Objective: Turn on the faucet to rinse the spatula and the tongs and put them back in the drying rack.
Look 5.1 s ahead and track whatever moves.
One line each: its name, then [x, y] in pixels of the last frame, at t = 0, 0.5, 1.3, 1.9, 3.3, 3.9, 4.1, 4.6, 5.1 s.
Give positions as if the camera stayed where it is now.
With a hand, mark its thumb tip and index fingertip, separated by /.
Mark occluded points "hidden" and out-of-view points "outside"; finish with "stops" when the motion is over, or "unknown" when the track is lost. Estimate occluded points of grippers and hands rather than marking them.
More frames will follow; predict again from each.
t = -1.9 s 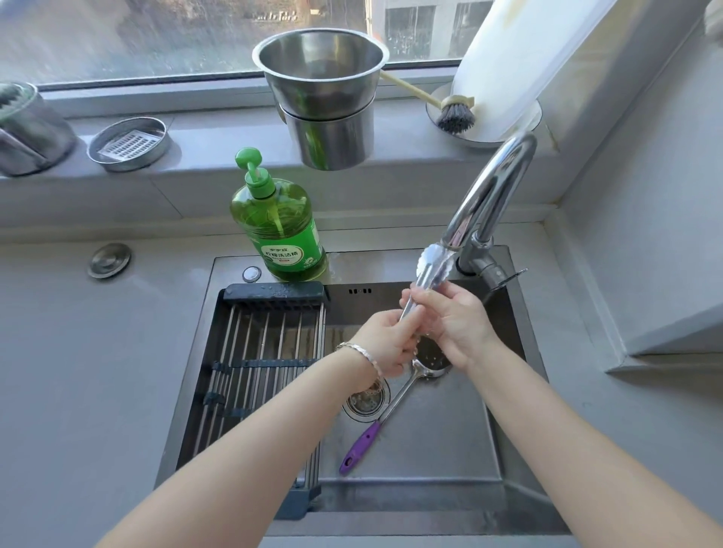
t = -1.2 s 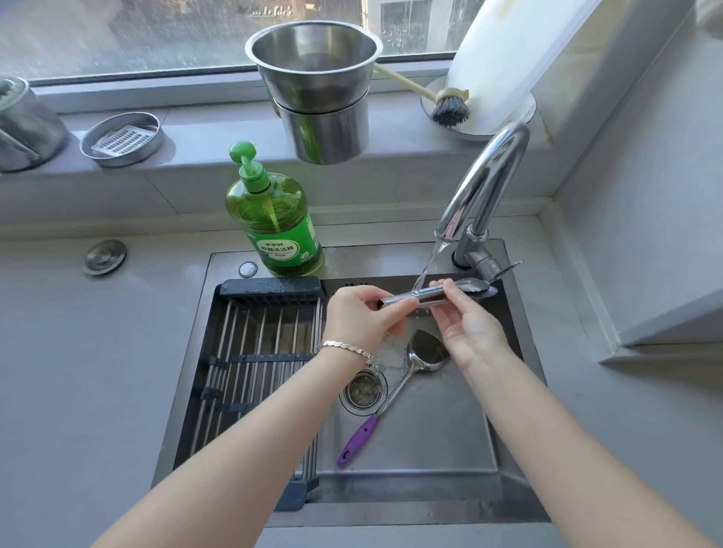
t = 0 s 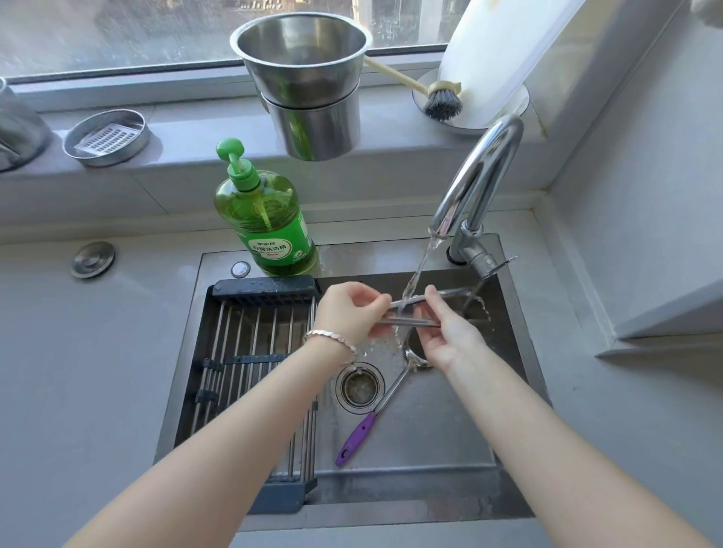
metal spatula with purple handle: [391, 392] [391, 392] [391, 392] [398, 397] [342, 375] [347, 372] [351, 358] [411, 344] [436, 360]
small steel tongs: [427, 307] [392, 292] [354, 327] [327, 354] [366, 413] [374, 399] [378, 379] [358, 258] [389, 321]
left hand: [392, 292]/[390, 305] [386, 308]/[363, 346] [353, 347]/[352, 352] [351, 374]/[353, 351] [354, 367]/[324, 416] [363, 365]/[339, 414] [368, 351]/[343, 403] [390, 278]/[378, 280] [395, 267]/[392, 297]
right hand: [420, 289]/[426, 296] [377, 272]/[378, 284] [399, 380]/[400, 381] [417, 385]/[408, 379] [381, 279]/[397, 263] [419, 271]/[403, 289] [389, 272]/[386, 272] [403, 254]/[397, 303] [392, 261]/[396, 295]

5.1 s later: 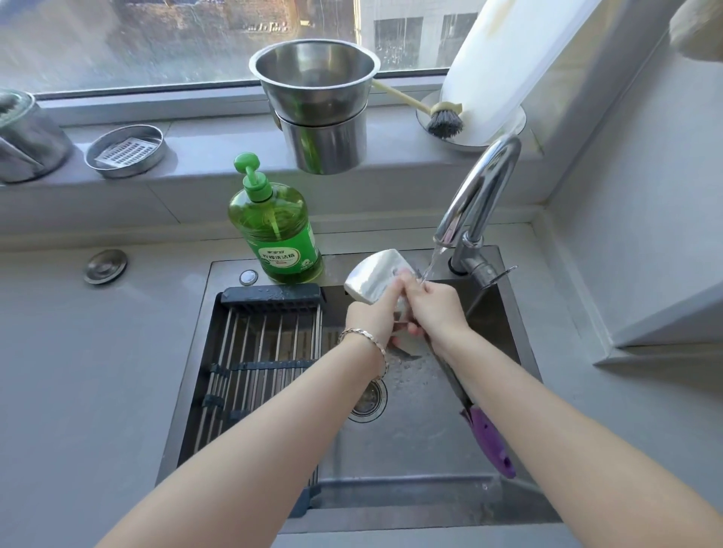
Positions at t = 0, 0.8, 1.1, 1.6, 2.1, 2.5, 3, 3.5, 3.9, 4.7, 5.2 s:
metal spatula with purple handle: [441, 362] [404, 310] [369, 299] [337, 293] [316, 293] [318, 299] [313, 297] [399, 332] [494, 347] [527, 373] [480, 336]
small steel tongs: [395, 325] [345, 310] [321, 305] [287, 303] [233, 296] [241, 300] [236, 301] [341, 345] [381, 372] [383, 398] [356, 380]
left hand: [401, 274]/[398, 303] [318, 251]/[336, 280] [286, 251]/[301, 280] [245, 262]/[269, 286] [207, 266]/[221, 284] [217, 276]/[234, 300] [209, 275]/[233, 292] [301, 285]/[326, 298] [393, 341]/[384, 337] [396, 337]/[391, 352] [336, 306]/[346, 339]
right hand: [398, 269]/[402, 301] [378, 285]/[408, 324] [395, 312]/[403, 339] [389, 309]/[392, 321] [386, 296]/[410, 331] [388, 286]/[398, 326] [392, 280]/[400, 312] [393, 316]/[415, 360] [463, 337]/[515, 345] [443, 360]/[478, 379] [370, 394]/[372, 327]

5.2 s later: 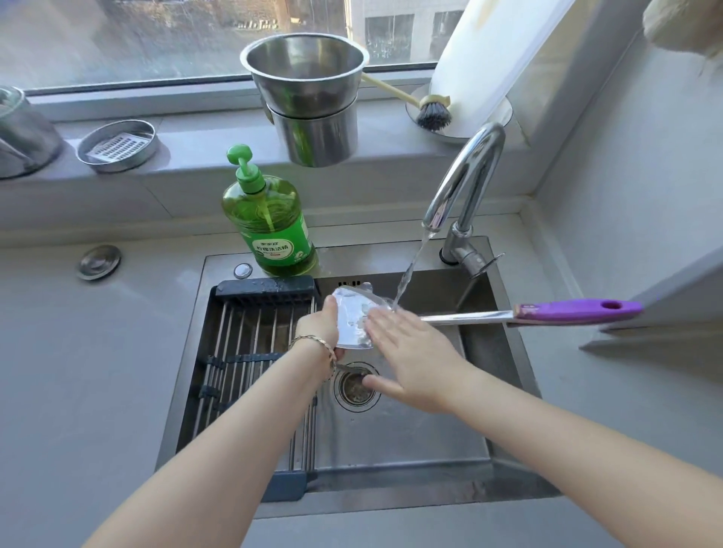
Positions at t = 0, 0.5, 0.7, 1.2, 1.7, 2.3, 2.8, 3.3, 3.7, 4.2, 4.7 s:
metal spatula with purple handle: [469, 319] [402, 321] [396, 330] [396, 352] [418, 340] [469, 346] [456, 357] [354, 346] [351, 333] [303, 342] [284, 355]
small steel tongs: [350, 364] [340, 345] [336, 338] [327, 320] [341, 320] [397, 289] [416, 312] [386, 310] [380, 313] [350, 359] [343, 359]
left hand: [329, 293]/[340, 324] [275, 287]/[287, 311] [281, 268]/[299, 294] [320, 330]/[326, 320] [335, 334]/[343, 322] [386, 281]/[397, 291] [437, 321]/[426, 327] [382, 318]/[381, 328] [378, 322]/[369, 328] [326, 343]/[328, 339] [309, 348]/[314, 341]
right hand: [363, 375]/[365, 313] [353, 325]/[354, 310] [373, 330]/[364, 314] [389, 328]/[389, 339] [412, 331]/[413, 348] [466, 321]/[462, 331] [466, 310]/[458, 321] [446, 292]/[455, 280] [476, 257]/[482, 249] [444, 323]/[448, 303] [432, 361]/[425, 351]

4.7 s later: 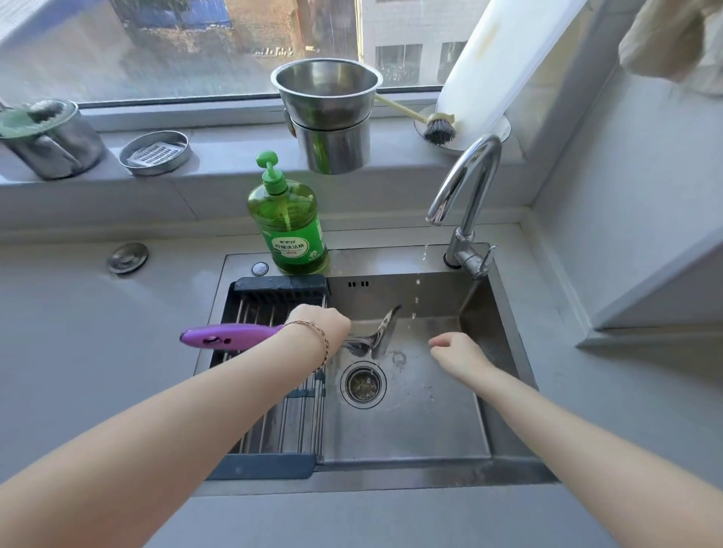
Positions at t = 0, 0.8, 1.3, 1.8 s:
metal spatula with purple handle: [299, 339] [237, 377] [246, 388] [234, 388]
small steel tongs: [352, 345] [289, 351] [281, 346] [287, 369]
left hand: [322, 333]/[326, 328] [256, 333]/[251, 351] [258, 358]/[255, 371] [244, 356]/[243, 370]
right hand: [435, 350]/[428, 343] [290, 335]/[279, 342] [278, 353]/[279, 355] [259, 402]/[268, 393]

